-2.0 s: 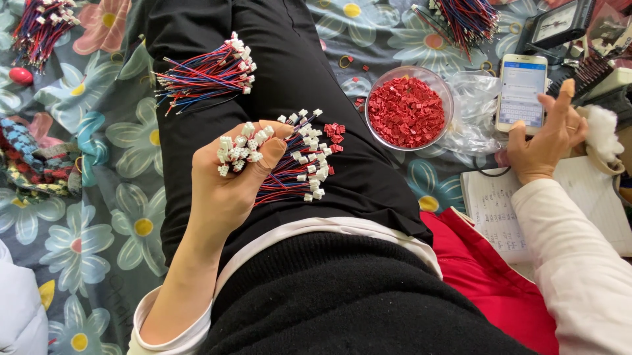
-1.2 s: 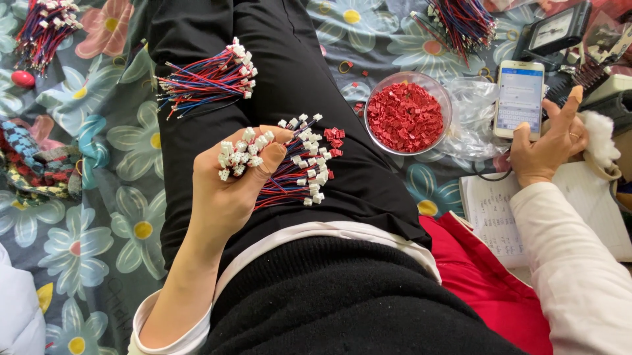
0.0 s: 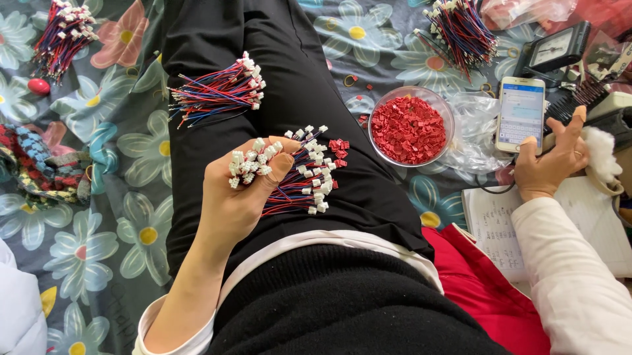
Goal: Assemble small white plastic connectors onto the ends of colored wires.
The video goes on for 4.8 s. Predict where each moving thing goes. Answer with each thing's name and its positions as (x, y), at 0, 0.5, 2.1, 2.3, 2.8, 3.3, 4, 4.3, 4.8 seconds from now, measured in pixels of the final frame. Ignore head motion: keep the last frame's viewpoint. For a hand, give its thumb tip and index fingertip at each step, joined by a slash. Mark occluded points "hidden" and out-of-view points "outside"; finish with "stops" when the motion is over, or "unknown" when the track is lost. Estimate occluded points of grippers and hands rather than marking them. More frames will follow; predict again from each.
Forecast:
bundle of colored wires with white connectors: (253, 163) (253, 162) (222, 155) (216, 154) (210, 152) (277, 153) (348, 176) (314, 174) (303, 196)
left hand: (288, 158)/(297, 149) (288, 158)/(297, 150) (252, 138)/(272, 136) (249, 138)/(267, 134) (236, 138)/(266, 133) (293, 155)/(306, 163) (352, 180)/(344, 175) (327, 175)/(335, 164) (317, 200)/(322, 181)

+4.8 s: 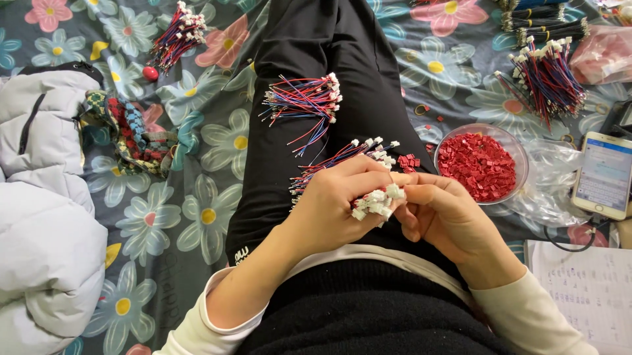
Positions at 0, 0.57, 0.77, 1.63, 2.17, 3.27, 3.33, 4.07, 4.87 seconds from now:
bundle of colored wires with white connectors: (375, 202) (371, 201) (370, 200) (356, 201) (362, 202) (364, 201) (364, 201) (383, 167) (429, 194)
left hand: (388, 209)/(398, 192) (380, 213)/(382, 187) (385, 217)/(383, 190) (375, 206)/(374, 192) (375, 212)/(379, 186) (367, 196)/(379, 193) (369, 200)/(383, 189) (364, 171)/(386, 160) (416, 190)/(416, 190)
right hand: (405, 191)/(394, 192) (402, 199)/(403, 201) (392, 209)/(399, 213) (384, 209)/(391, 206) (393, 198)/(387, 195) (395, 190)/(390, 197) (393, 191)/(387, 197) (457, 175)/(453, 177) (442, 181)/(438, 184)

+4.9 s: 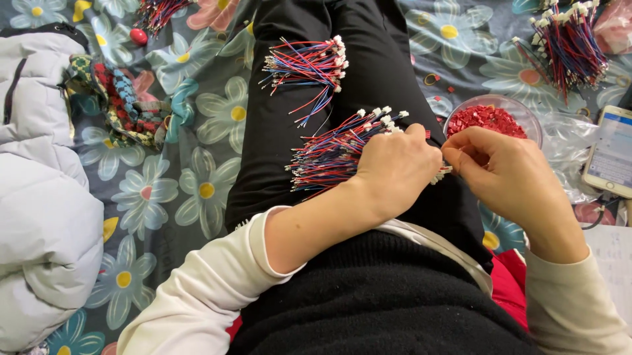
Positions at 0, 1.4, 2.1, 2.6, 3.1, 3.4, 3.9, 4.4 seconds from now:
bundle of colored wires with white connectors: (434, 170) (445, 155) (343, 134) (336, 158) (344, 172) (353, 177) (351, 176) (324, 146)
left hand: (422, 166)/(421, 165) (426, 142)/(426, 148) (368, 156)/(377, 142) (364, 178)/(367, 166) (357, 177)/(368, 162) (367, 181)/(374, 166) (371, 177)/(372, 173) (348, 159)/(349, 165)
right hand: (451, 155)/(446, 159) (459, 150)/(451, 149) (376, 194)/(367, 182) (387, 176)/(379, 168) (383, 180)/(368, 180) (388, 175)/(380, 181) (387, 171)/(388, 183) (391, 165)/(389, 168)

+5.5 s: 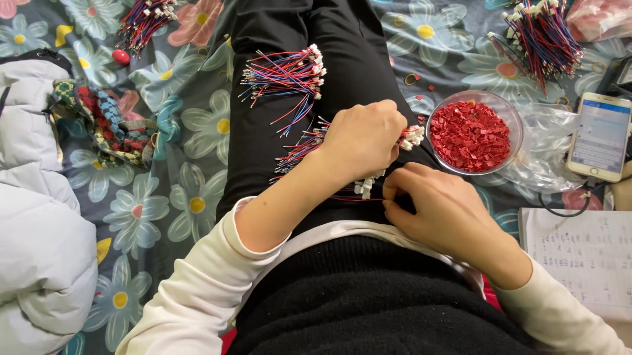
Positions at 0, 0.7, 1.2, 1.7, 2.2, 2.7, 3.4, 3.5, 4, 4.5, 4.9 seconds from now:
bundle of colored wires with white connectors: (409, 137) (407, 130) (415, 136) (398, 119) (401, 122) (392, 148) (384, 153) (386, 151) (382, 156) (359, 139) (357, 129)
single wire lead with white connector: (365, 199) (389, 197) (393, 193) (400, 174) (405, 167) (417, 152) hidden hidden hidden hidden hidden
left hand: (389, 144)/(389, 136) (398, 141)/(391, 135) (395, 144)/(392, 138) (401, 147)/(391, 144) (407, 145)/(400, 141) (417, 161)/(399, 167) (401, 164)/(410, 156) (404, 159)/(415, 143) (403, 166)/(400, 170) (386, 153)/(397, 133) (382, 136)/(382, 134)
right hand: (392, 208)/(391, 203) (420, 191)/(406, 196) (418, 182)/(405, 181) (413, 153)/(406, 158) (420, 147)/(417, 147) (431, 150)/(439, 146) (419, 158)/(401, 156) (421, 153)/(404, 156) (417, 161)/(402, 158) (406, 146)/(392, 150) (361, 170)/(379, 146)

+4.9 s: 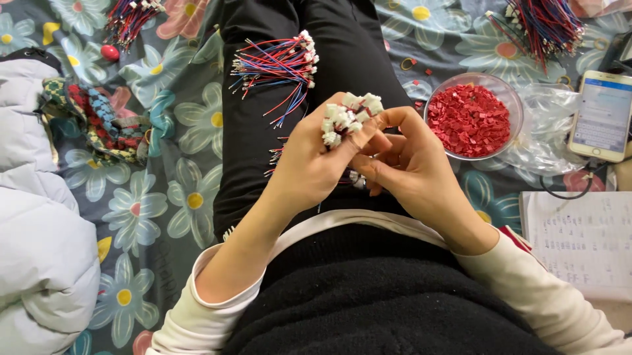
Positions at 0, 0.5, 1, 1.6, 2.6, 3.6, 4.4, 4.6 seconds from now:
bundle of colored wires with white connectors: (349, 118) (346, 120) (326, 110) (369, 86) (405, 76) (373, 125) (368, 158) (366, 161)
single wire lead with white connector: hidden hidden (363, 147) (440, 143) (398, 130) (402, 132) (390, 140) (384, 142)
left hand: (374, 126)/(375, 123) (376, 125)/(367, 129) (354, 108)/(347, 120) (390, 107)/(398, 94) (403, 99)/(388, 95) (393, 142)/(398, 134) (375, 146)/(390, 130) (372, 149)/(383, 141)
right hand: (354, 161)/(373, 135) (356, 155)/(374, 121) (374, 151)/(376, 129) (489, 136)/(485, 114) (429, 123)/(417, 117) (412, 130)/(416, 110) (399, 136)/(386, 134) (395, 139)/(380, 138)

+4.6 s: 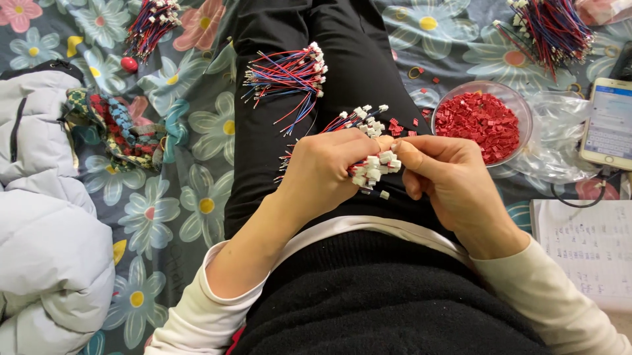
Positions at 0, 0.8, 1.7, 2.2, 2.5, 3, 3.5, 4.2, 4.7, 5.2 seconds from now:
bundle of colored wires with white connectors: (372, 169) (207, 115) (208, 122) (209, 123) (210, 125) (212, 127) (210, 128) (211, 129) (212, 126) (215, 126)
left hand: (378, 157)/(389, 149) (257, 105)/(270, 95) (242, 107)/(250, 108) (243, 110)/(252, 110) (245, 112)/(254, 112) (248, 116)/(256, 118) (246, 115)/(253, 118) (247, 116)/(254, 119) (249, 115)/(253, 117) (252, 115)/(258, 117)
right hand: (401, 148)/(387, 147) outside (604, 166)/outside (613, 169)/outside (610, 166)/outside (605, 166)/outside (614, 167)/outside (602, 168)/outside (609, 173)/outside (600, 164)/outside

